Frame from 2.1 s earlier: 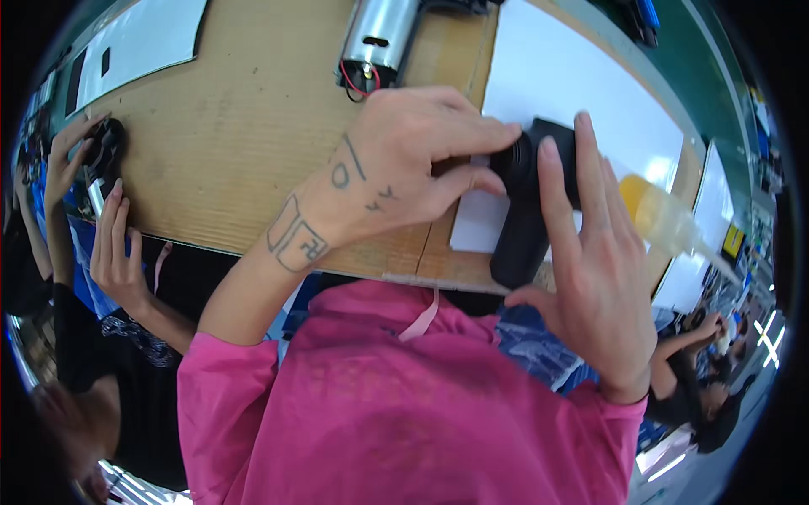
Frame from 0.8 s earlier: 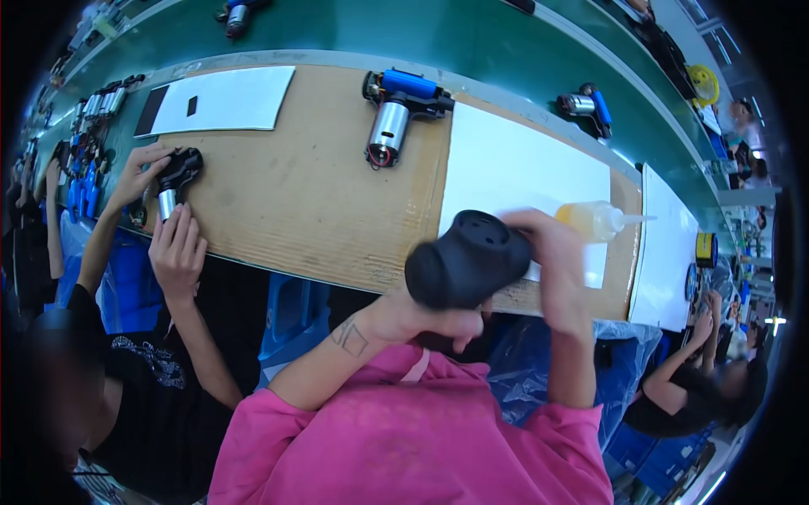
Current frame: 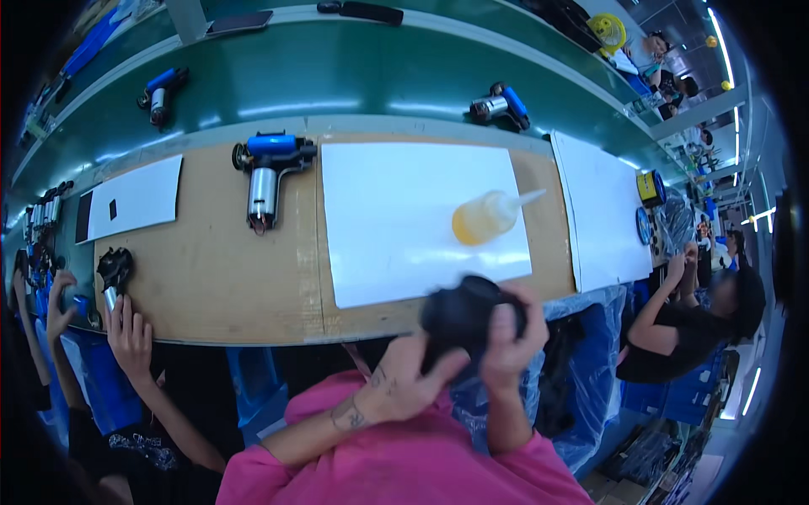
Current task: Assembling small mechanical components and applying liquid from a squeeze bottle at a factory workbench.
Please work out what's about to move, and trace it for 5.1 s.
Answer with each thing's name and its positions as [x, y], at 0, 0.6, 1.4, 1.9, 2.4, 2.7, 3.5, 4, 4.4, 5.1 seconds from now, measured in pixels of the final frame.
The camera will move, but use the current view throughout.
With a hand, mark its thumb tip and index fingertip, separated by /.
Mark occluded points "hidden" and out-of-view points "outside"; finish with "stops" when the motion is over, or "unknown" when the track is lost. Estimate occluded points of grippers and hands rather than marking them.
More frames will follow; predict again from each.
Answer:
black massage gun body: [468, 319] [581, 221] hidden hidden [578, 210] stops
motor assembly with blue battery: [161, 93] [161, 93] [251, 63] [351, 179] [336, 162] [302, 165] [295, 186] stops
motor assembly with blue battery: [502, 107] [502, 107] [531, 106] [525, 109] [502, 124] [360, 225] [331, 301] [366, 280] [328, 298] [372, 288]
left hand: [463, 354]/[453, 320] [401, 414]/[373, 406] [260, 92]/[258, 63] [364, 219]/[364, 189] [332, 193]/[343, 165] [306, 206]/[302, 166] [338, 308]/[334, 273] [330, 302]/[328, 270] [303, 306]/[304, 273] [327, 299]/[330, 260]
right hand: [500, 302]/[498, 292] [602, 183]/[610, 181] [541, 123]/[553, 99] unknown

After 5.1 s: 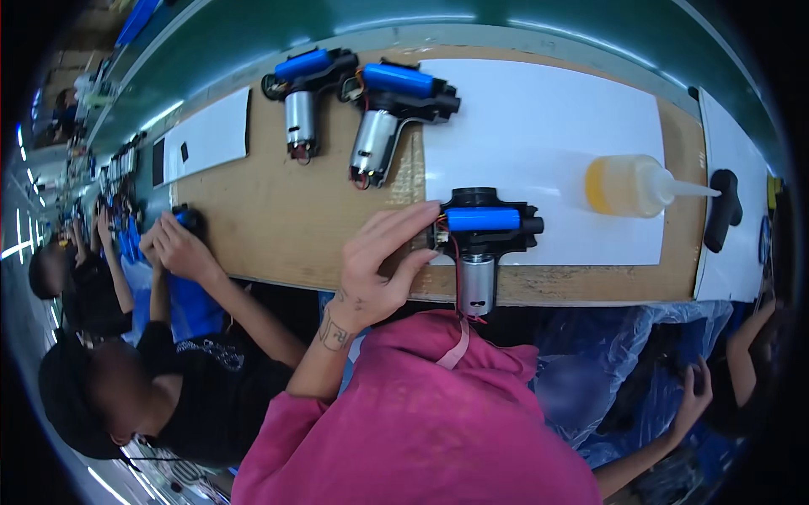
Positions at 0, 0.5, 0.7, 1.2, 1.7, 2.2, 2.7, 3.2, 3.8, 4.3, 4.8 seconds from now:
black plastic housing shell: [676, 372] [656, 249] [653, 249] [648, 247] [639, 271] [515, 255] [486, 245] [485, 242] [480, 246] [461, 339] [485, 309]
left hand: [424, 250]/[431, 207] [430, 245]/[441, 205] [428, 244]/[439, 205] [434, 242]/[445, 202] [463, 249]/[463, 203] [452, 240]/[454, 192] [443, 245]/[451, 208] [452, 252]/[459, 211] [455, 327]/[458, 288] [504, 377]/[508, 319] [518, 342]/[512, 304]
right hand: [691, 370]/[699, 356] [626, 303]/[654, 263] [632, 300]/[680, 228] [627, 315]/[660, 206] [625, 330]/[640, 224] [523, 336]/[491, 210] [502, 332]/[474, 214] [513, 289]/[483, 227] [482, 309]/[458, 190] [421, 346]/[416, 318] [475, 246]/[456, 285]

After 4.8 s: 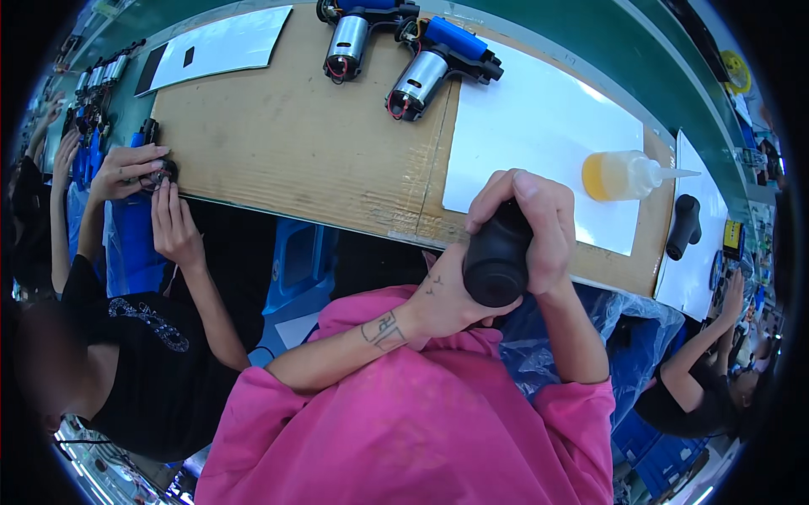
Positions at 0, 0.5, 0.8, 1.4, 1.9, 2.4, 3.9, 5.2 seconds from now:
black plastic housing shell: [498, 256] [500, 247] [507, 236] [503, 276] [507, 287] [517, 278] [457, 238] [512, 253]
left hand: [519, 300]/[510, 265] [524, 303]/[509, 288] [534, 284]/[518, 281] [537, 296]/[527, 292] [551, 225]/[563, 166] [556, 175]/[554, 183] [426, 176]/[463, 181] [478, 170]/[515, 174]
right hand: [522, 177]/[480, 224] [533, 162]/[479, 210] [539, 145]/[488, 191] [538, 196]/[511, 211] [546, 204]/[509, 216] [570, 190]/[521, 200] [559, 161]/[533, 146] [547, 255]/[515, 198]

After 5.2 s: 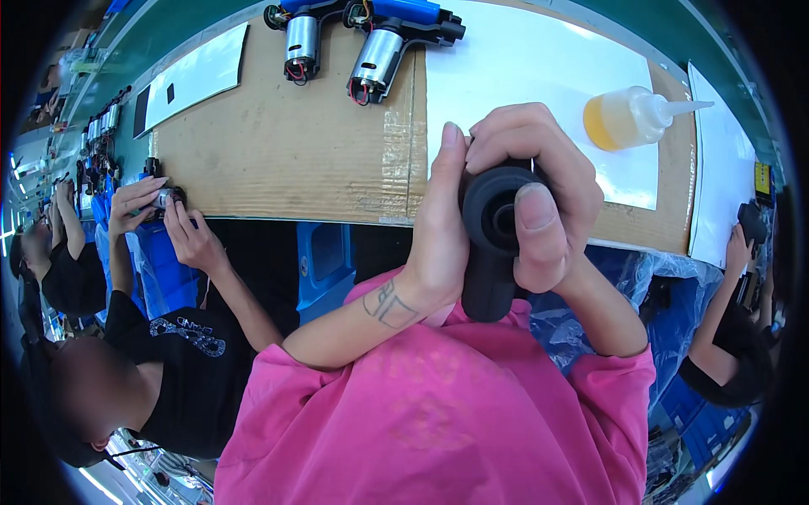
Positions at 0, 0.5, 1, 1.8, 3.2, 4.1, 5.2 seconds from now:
motor assembly with blue battery: [392, 38] [392, 38] [392, 38] [392, 38] [510, 126] [520, 171] [507, 163]
black plastic housing shell: [496, 227] [525, 224] [468, 168] [565, 228] hidden hidden [725, 142]
squeeze bottle of yellow liquid: [626, 119] [626, 119] [626, 119] [626, 119] [626, 119] [636, 143] [658, 182]
left hand: [451, 141]/[500, 137] [455, 120]/[519, 135] [400, 123]/[472, 117] [541, 141]/[525, 157] [518, 203]/[528, 149] [490, 176]/[499, 137] [466, 179]/[457, 134]
right hand: [513, 231]/[484, 166] [544, 180]/[516, 132] [491, 259]/[532, 175] [503, 266]/[537, 193] [721, 161]/[697, 121] [606, 139]/[626, 109] [643, 229]/[667, 157]

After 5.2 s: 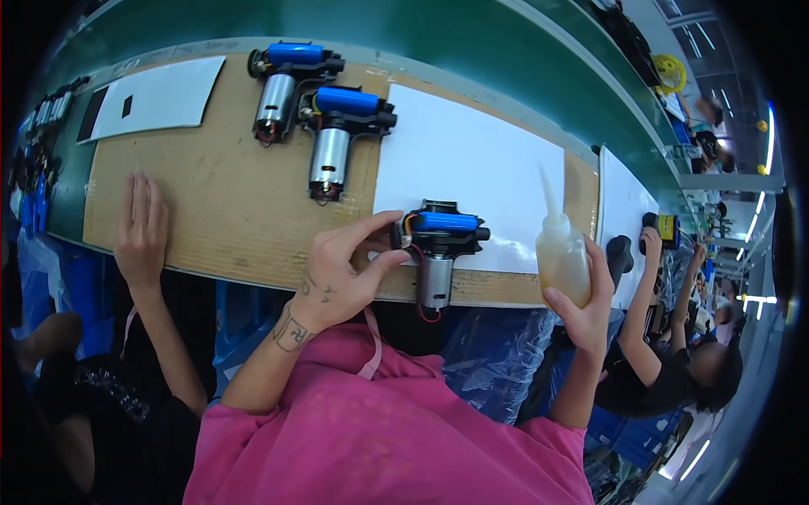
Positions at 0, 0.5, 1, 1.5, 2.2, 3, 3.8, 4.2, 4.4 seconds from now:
squeeze bottle of yellow liquid: [562, 259] [555, 282] [554, 294] [522, 310] [516, 312] [509, 314] [596, 289] [589, 232] [590, 227]
right hand: [547, 293]/[571, 236] [542, 316]/[575, 251] [540, 316]/[588, 269] [512, 329]/[547, 321] unknown

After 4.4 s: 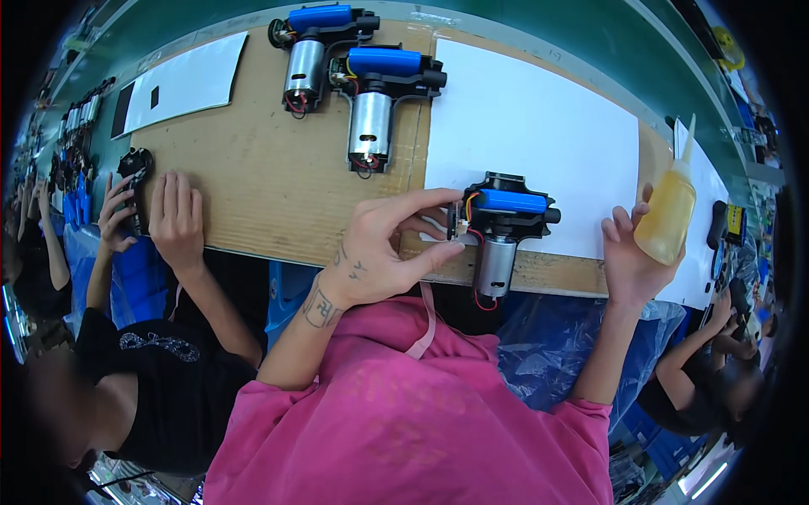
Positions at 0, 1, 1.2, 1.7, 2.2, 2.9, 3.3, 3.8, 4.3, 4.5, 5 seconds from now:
motor assembly with blue battery: [504, 226] [488, 217] [501, 230] [487, 228] [494, 227] [493, 229] [478, 218] [475, 219] [484, 220] [491, 225] [513, 230]
black plastic housing shell: hidden hidden hidden hidden hidden hidden hidden [585, 338] [667, 300] [630, 245] [625, 265]
squeeze bottle of yellow liquid: [666, 216] [630, 202] stops
left hand: [456, 251]/[457, 195] [445, 240]/[461, 196] [460, 246]/[471, 200] [440, 234]/[454, 194] [447, 231]/[464, 193] [446, 238]/[472, 191] [428, 232]/[450, 185] [418, 215]/[448, 181] [425, 219]/[455, 185] [430, 220]/[462, 188] [454, 229]/[481, 191]
right hand: [681, 232]/[655, 183] [495, 251]/[485, 206] [491, 244]/[489, 207] [497, 223]/[493, 196] [505, 212]/[500, 200] [508, 212]/[504, 197] [639, 314]/[640, 307] [573, 337]/[587, 332] [683, 316]/[677, 303] [619, 291]/[630, 270] [603, 313]/[645, 229]

